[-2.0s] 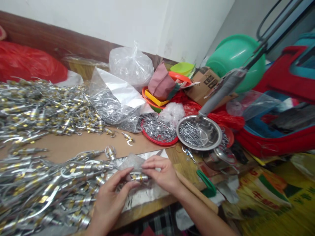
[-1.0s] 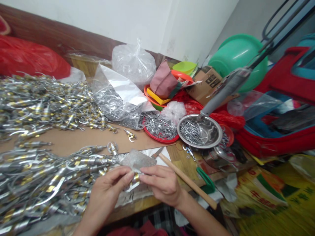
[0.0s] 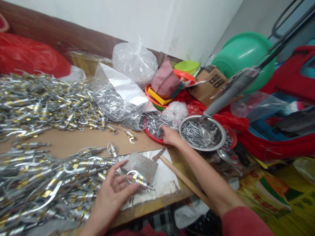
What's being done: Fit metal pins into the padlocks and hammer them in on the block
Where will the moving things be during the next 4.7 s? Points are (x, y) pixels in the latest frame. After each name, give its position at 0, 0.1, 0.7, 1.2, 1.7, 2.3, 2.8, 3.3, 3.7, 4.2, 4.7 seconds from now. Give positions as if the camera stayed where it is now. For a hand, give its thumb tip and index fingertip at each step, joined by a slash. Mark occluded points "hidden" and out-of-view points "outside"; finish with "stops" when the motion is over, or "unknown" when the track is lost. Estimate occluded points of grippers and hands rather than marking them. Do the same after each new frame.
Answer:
wooden-handled hammer: (182, 177) (182, 177) (182, 177) (182, 177) (183, 181) (178, 184) (180, 182) (183, 180) (185, 178) stops
silver and brass padlock: (130, 136) (130, 136) (130, 136) (130, 136) (130, 136) (130, 136) (130, 136) (135, 133) (137, 153) (141, 166) (137, 165)
right hand: (165, 136)/(160, 128) (165, 135)/(162, 131) (143, 176)/(134, 177) (167, 171)/(157, 162) (179, 180)/(173, 165) (174, 183)/(167, 170) (151, 145)/(148, 142) (133, 136)/(132, 125) (155, 138)/(152, 134) (160, 131)/(157, 131) (140, 164)/(136, 162)

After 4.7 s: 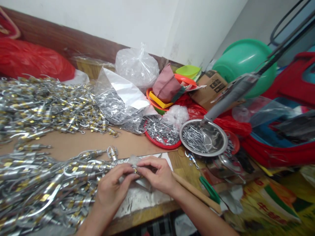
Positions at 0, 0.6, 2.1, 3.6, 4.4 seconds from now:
silver and brass padlock: (136, 170) (137, 173) (136, 181) (136, 184) (138, 184)
left hand: (134, 173)/(134, 172) (135, 173)/(141, 168) (129, 184)/(132, 179) (132, 182)/(133, 184) (139, 186)/(128, 165)
right hand: (139, 169)/(136, 166) (139, 171)/(139, 169) (140, 160)/(138, 161) (147, 191)/(136, 192) (142, 187)/(140, 181)

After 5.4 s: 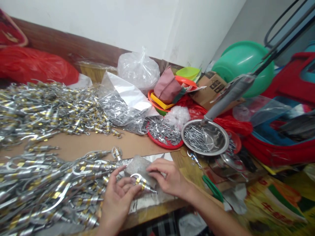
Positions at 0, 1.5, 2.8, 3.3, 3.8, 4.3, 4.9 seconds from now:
wooden-handled hammer: hidden (180, 187) (187, 182) stops
left hand: (140, 184)/(125, 167) (142, 184)/(126, 167) (138, 179)/(139, 175) (137, 180)/(139, 174) (137, 179)/(137, 181) (140, 188)/(136, 174) (141, 185)/(131, 172)
right hand: (152, 172)/(147, 172) (172, 190)/(158, 175) (151, 163)/(145, 165) (145, 176)/(141, 178) (150, 191)/(140, 189) (145, 197)/(140, 192) (164, 142)/(161, 135)

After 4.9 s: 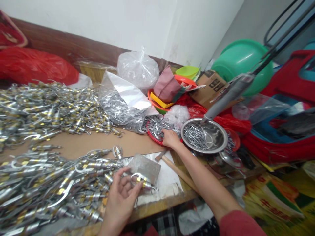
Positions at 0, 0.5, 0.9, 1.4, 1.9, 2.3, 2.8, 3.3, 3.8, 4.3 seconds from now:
wooden-handled hammer: (184, 176) (184, 176) (184, 176) (184, 176) (184, 178) (181, 184) (185, 180) stops
left hand: (141, 182)/(131, 170) (141, 185)/(139, 179) (141, 184)/(133, 178) (140, 184)/(129, 176) (140, 181)/(129, 175) (141, 181)/(128, 173) (140, 183)/(140, 181) (141, 180)/(142, 178) (140, 180)/(141, 171) (139, 179)/(142, 179)
right hand: (164, 140)/(161, 134) (158, 159)/(157, 160) (148, 178)/(140, 183) (144, 196)/(142, 191) (176, 171)/(174, 164) (178, 186)/(165, 174) (177, 177)/(174, 166) (164, 138)/(162, 132) (148, 168)/(144, 169) (146, 185)/(145, 174)

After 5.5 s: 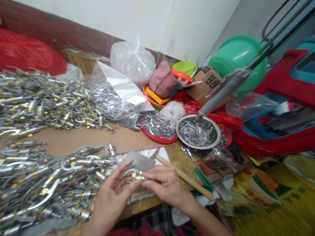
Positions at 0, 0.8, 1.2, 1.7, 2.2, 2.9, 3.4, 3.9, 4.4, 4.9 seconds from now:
wooden-handled hammer: (180, 174) (180, 174) (180, 174) (180, 174) (179, 170) (178, 178) (179, 175) (180, 171) (182, 167) (182, 167)
silver and brass padlock: (109, 128) (109, 128) (109, 128) (109, 128) (109, 128) (109, 128) (109, 128) (115, 122) (134, 159) (136, 169)
left hand: (139, 180)/(132, 163) (139, 180)/(124, 170) (138, 181)/(123, 172) (139, 181)/(124, 171) (140, 181)/(126, 169) (136, 183)/(121, 169) unknown
right hand: (145, 178)/(140, 175) (155, 147)/(151, 147) (143, 173)/(139, 177) (143, 166)/(139, 164) (174, 169)/(170, 162) (176, 176)/(170, 164) (146, 143)/(142, 141) (116, 131)/(113, 122) (158, 134)/(156, 128) (161, 127)/(159, 128)

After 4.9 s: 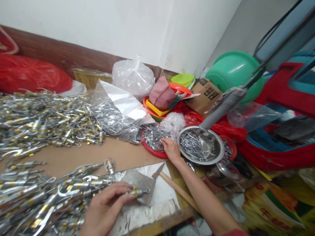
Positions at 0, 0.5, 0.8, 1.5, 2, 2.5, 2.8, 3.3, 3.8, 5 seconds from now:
silver and brass padlock: (135, 192) (131, 189) (133, 190) (135, 191) (135, 198) (135, 203) (136, 208) (137, 204) (137, 205) (133, 203)
left hand: (132, 192)/(133, 192) (130, 190)/(128, 175) (130, 191)/(135, 187) (130, 191)/(131, 193) (131, 194)/(133, 187) (134, 199)/(123, 178) (137, 204)/(124, 181) (136, 201)/(119, 179) (135, 201)/(118, 180) (136, 204)/(121, 180)
right hand: (162, 141)/(159, 141) (136, 189)/(133, 184) (138, 188)/(138, 180) (144, 202)/(136, 198) (139, 205)/(133, 198) (163, 148)/(160, 140) (162, 147)/(159, 142) (145, 180)/(144, 186) (143, 190)/(138, 194) (135, 217)/(143, 217)

